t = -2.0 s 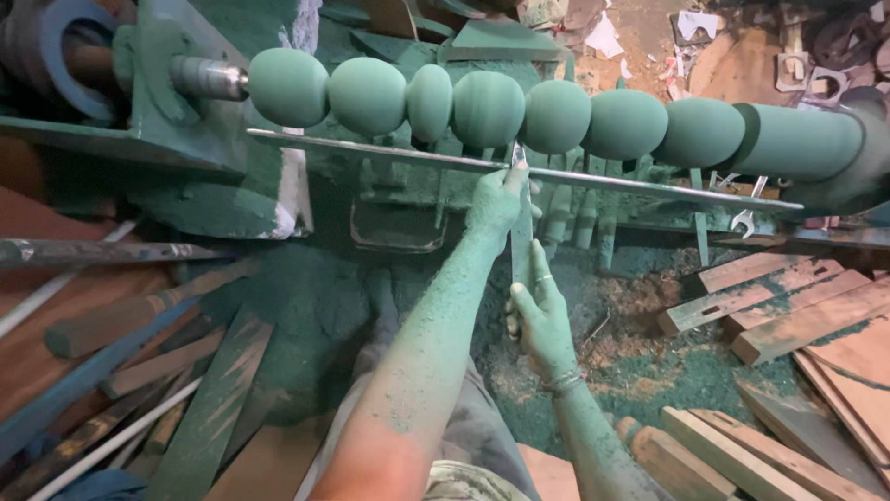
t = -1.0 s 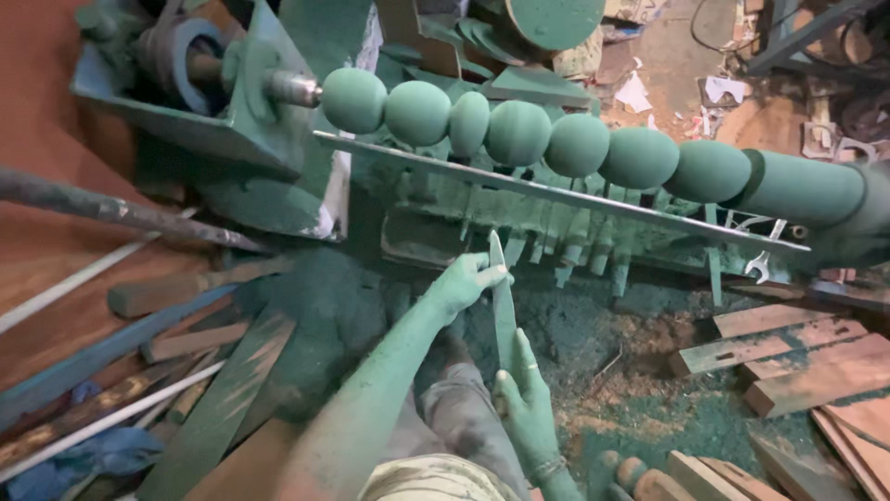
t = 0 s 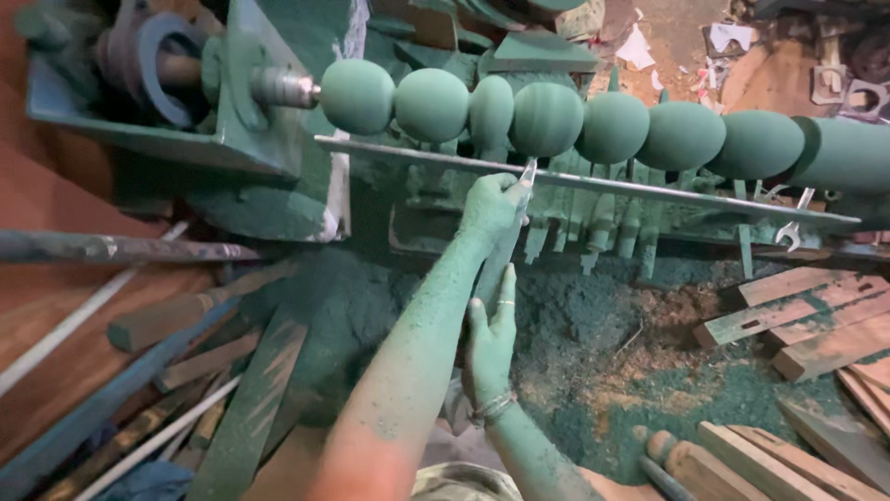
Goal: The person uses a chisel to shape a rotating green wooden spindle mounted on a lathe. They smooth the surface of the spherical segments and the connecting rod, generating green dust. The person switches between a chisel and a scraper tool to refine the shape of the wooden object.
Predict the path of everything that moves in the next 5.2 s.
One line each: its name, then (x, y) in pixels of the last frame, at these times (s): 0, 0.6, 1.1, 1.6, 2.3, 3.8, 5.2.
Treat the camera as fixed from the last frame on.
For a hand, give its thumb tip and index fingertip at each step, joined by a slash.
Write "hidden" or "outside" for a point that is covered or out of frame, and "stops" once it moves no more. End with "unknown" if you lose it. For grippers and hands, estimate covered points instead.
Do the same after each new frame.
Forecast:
left hand: (527, 181)/(528, 198) (513, 167)/(521, 184) (525, 177)/(523, 199) (521, 170)/(525, 188) (536, 174)/(529, 198) (523, 168)/(528, 187) (522, 163)/(528, 185)
right hand: (474, 300)/(510, 262) (496, 302)/(523, 256) (447, 299)/(491, 269) (487, 299)/(518, 258) (425, 299)/(461, 264) (501, 303)/(528, 261) (496, 297)/(524, 253)

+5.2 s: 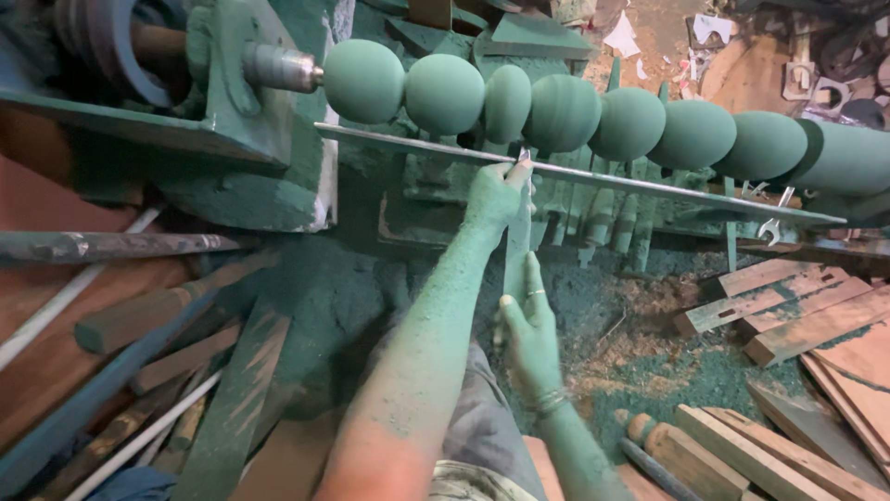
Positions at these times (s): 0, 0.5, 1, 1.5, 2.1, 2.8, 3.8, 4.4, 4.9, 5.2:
right hand: (503, 302)/(530, 256) (476, 302)/(516, 260) (506, 304)/(533, 258) (477, 304)/(514, 261) (501, 306)/(526, 259) (506, 304)/(532, 256) (490, 301)/(519, 255) (501, 300)/(526, 252) (509, 289)/(531, 243) (494, 285)/(519, 241)

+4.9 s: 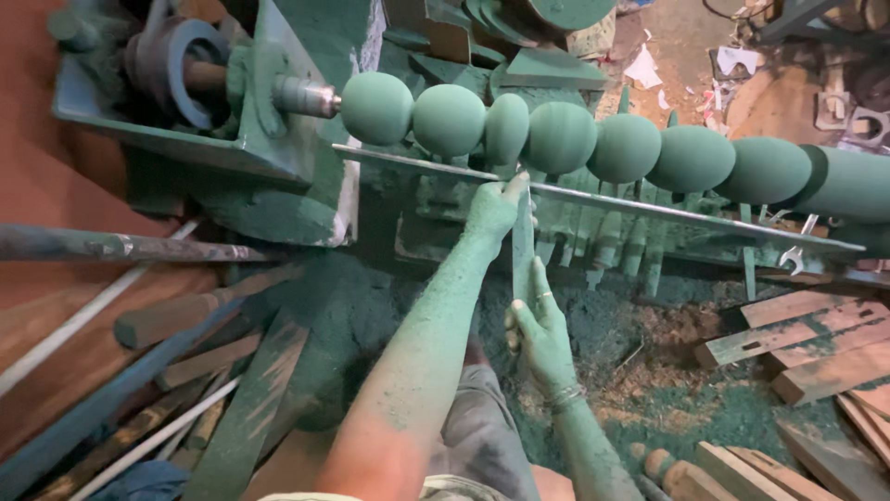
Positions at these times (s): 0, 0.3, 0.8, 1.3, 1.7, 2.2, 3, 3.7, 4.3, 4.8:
long flat pointed chisel: (523, 257) (516, 255) (526, 320) (538, 391) (546, 298) (549, 219) (535, 209) stops
wide scraper with blue-banded wooden handle: hidden hidden hidden hidden hidden hidden (585, 349) (606, 289) (625, 247) (617, 249)
left hand: (525, 177)/(531, 201) (527, 176)/(532, 200) (520, 272)/(516, 285) (321, 401)/(321, 409) (374, 389)/(371, 392) (367, 404)/(359, 413) (417, 357)/(408, 357) (590, 257)/(602, 265) (599, 214)/(608, 223) (594, 208)/(600, 220)
right hand: (515, 304)/(539, 261) (501, 300)/(527, 259) (521, 382)/(542, 339) (532, 436)/(536, 408) (532, 342)/(539, 324) (534, 249)/(542, 251) (568, 395)/(579, 391) (605, 337)/(621, 290) (641, 290)/(642, 244) (623, 293)/(636, 247)

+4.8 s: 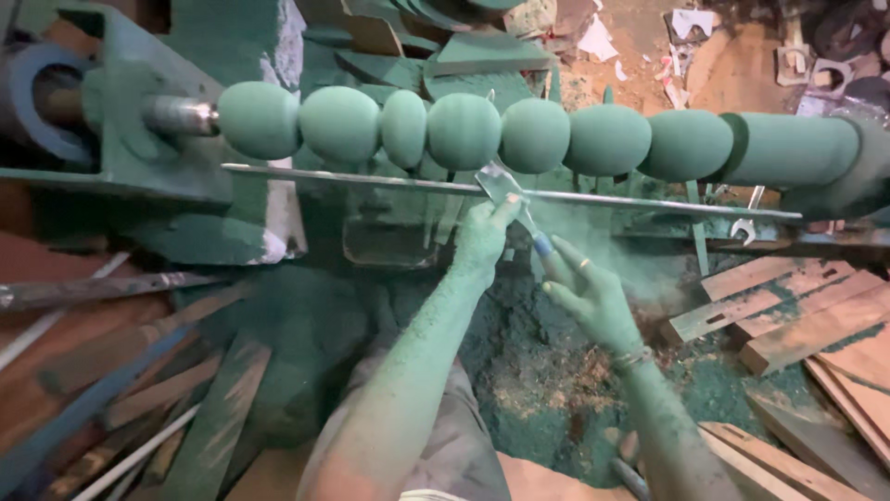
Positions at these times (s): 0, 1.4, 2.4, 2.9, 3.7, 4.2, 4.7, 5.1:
wide scraper with blue-banded wooden handle: (540, 241) (509, 263) (503, 301) (559, 238) (545, 248) (526, 257) (510, 266) (496, 273)
left hand: (513, 199)/(523, 210) (501, 211)/(509, 222) (470, 264)/(489, 272) (527, 205)/(538, 217) (517, 209)/(526, 217) (508, 212)/(517, 222) (495, 219)/(506, 227) (488, 222)/(496, 234)
right hand: (547, 288)/(557, 238) (494, 306)/(521, 266) (503, 344)/(516, 305) (573, 275)/(579, 232) (552, 288)/(563, 241) (526, 298)/(548, 255) (503, 304)/(527, 266) (483, 308)/(510, 272)

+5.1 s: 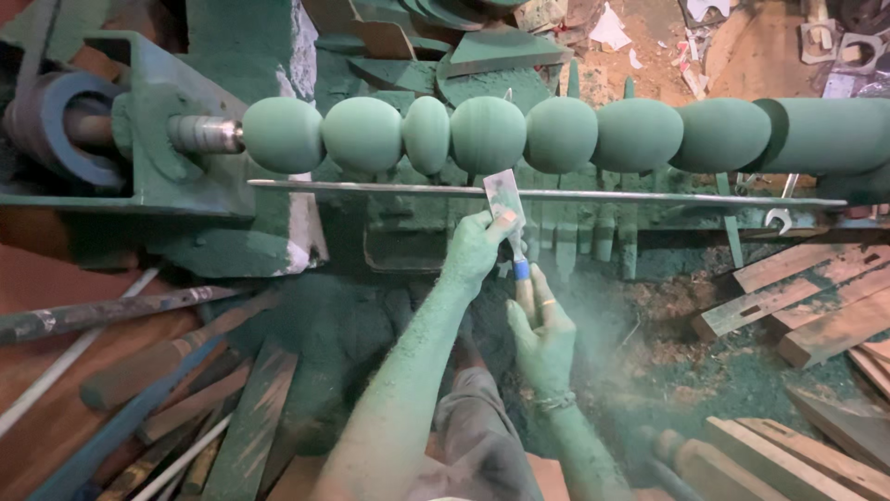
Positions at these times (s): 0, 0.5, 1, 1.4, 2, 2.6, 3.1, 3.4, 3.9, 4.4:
wide scraper with blue-banded wooden handle: (521, 267) (461, 276) (430, 252) (418, 235) (427, 246) (439, 246) (452, 253) (458, 261) (474, 263) (486, 263)
left hand: (510, 216)/(519, 228) (470, 224)/(476, 242) (451, 205)/(443, 219) (431, 241)/(439, 227) (448, 220)/(439, 234) (460, 214)/(463, 237) (469, 217)/(467, 242) (477, 216)/(478, 242) (484, 222)/(489, 247) (493, 223)/(499, 244)
right hand: (511, 304)/(537, 266) (434, 328)/(476, 273) (360, 299)/(423, 246) (351, 287)/(395, 252) (369, 298)/(398, 262) (390, 305)/(429, 253) (416, 310)/(435, 268) (424, 311)/(462, 246) (444, 332)/(479, 245) (462, 334)/(493, 243)

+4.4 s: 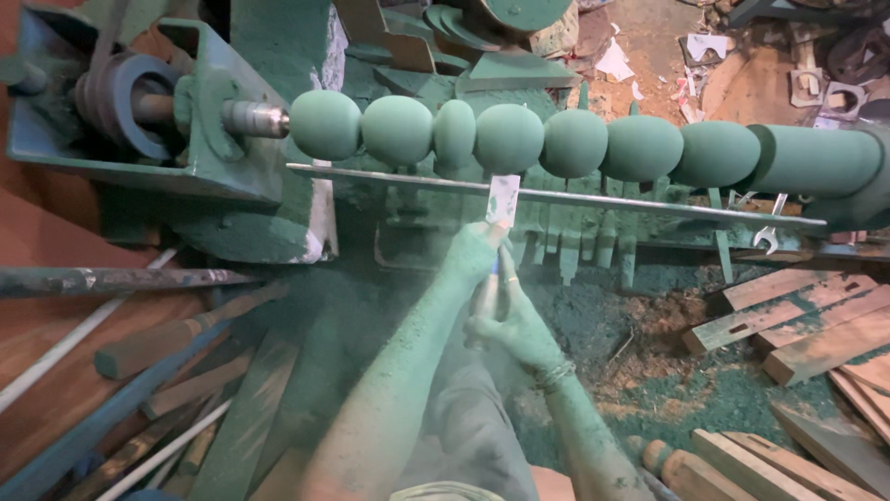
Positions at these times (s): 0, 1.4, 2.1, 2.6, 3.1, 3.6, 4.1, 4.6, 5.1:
wide scraper with blue-banded wooden handle: (495, 260) (596, 232) (587, 237) (568, 252) (541, 263) (524, 266) (507, 269) (489, 270) (577, 267)
left hand: (502, 224)/(506, 245) (560, 207)/(568, 207) (559, 210)/(569, 214) (548, 216)/(554, 220) (530, 220)/(538, 224) (518, 222)/(526, 234) (510, 224)/(517, 234) (498, 223)/(504, 237) (556, 232)/(563, 238)
right hand: (471, 323)/(504, 241) (616, 267)/(609, 226) (598, 275)/(603, 230) (572, 288)/(587, 242) (536, 300)/(557, 260) (512, 302)/(536, 267) (489, 301)/(519, 270) (464, 301)/(498, 269) (575, 305)/(590, 261)

